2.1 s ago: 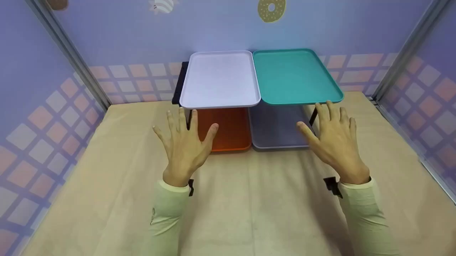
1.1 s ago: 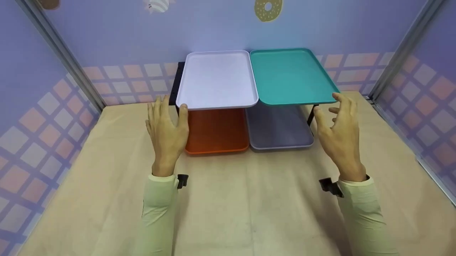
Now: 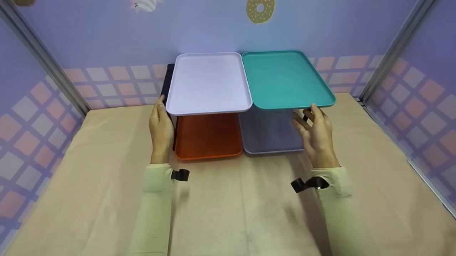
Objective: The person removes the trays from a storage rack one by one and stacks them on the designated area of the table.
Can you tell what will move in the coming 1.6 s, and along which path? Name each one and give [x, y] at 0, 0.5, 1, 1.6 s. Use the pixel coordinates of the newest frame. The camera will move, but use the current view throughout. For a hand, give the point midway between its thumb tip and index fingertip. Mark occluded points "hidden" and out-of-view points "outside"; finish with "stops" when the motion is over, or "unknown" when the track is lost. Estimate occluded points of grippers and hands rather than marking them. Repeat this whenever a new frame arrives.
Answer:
teal tray: [285, 78] [285, 79] [286, 79] [294, 82]

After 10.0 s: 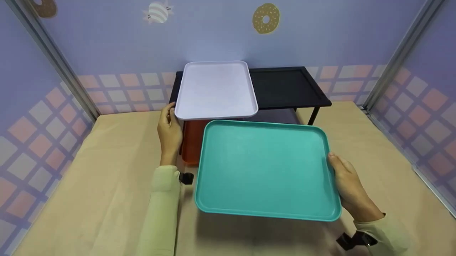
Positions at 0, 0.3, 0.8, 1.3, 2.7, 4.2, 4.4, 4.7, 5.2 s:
teal tray: [266, 169] [267, 171] [266, 175] [267, 178] [263, 187] [261, 194] [261, 194] [261, 195] [258, 198]
right hand: [322, 149] [322, 150] [320, 153] [320, 155] [313, 162] [307, 167] [308, 168] [306, 169] [303, 170]

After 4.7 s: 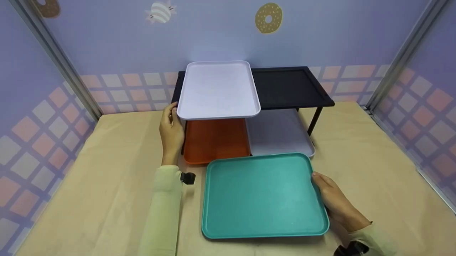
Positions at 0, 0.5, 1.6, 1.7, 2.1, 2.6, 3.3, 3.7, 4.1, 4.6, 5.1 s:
right hand: [309, 169] [306, 171] [303, 175] [304, 175] [306, 176] [307, 176] [306, 177] [312, 163] [304, 145] [277, 128] [250, 117]

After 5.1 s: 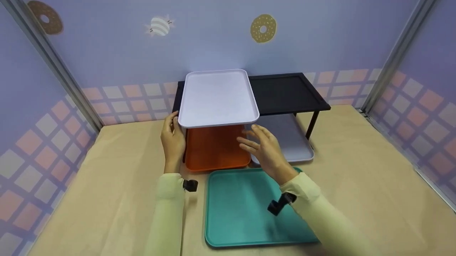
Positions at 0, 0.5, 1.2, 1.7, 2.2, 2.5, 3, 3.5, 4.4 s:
pale lavender tray: [218, 97] [218, 97] [219, 98] [225, 99] [230, 100] [236, 102] [242, 103] [248, 105] [264, 108]
right hand: [249, 123] [236, 117] [236, 117] [242, 115] [250, 115] [258, 114] [271, 114] [281, 115] [302, 118]

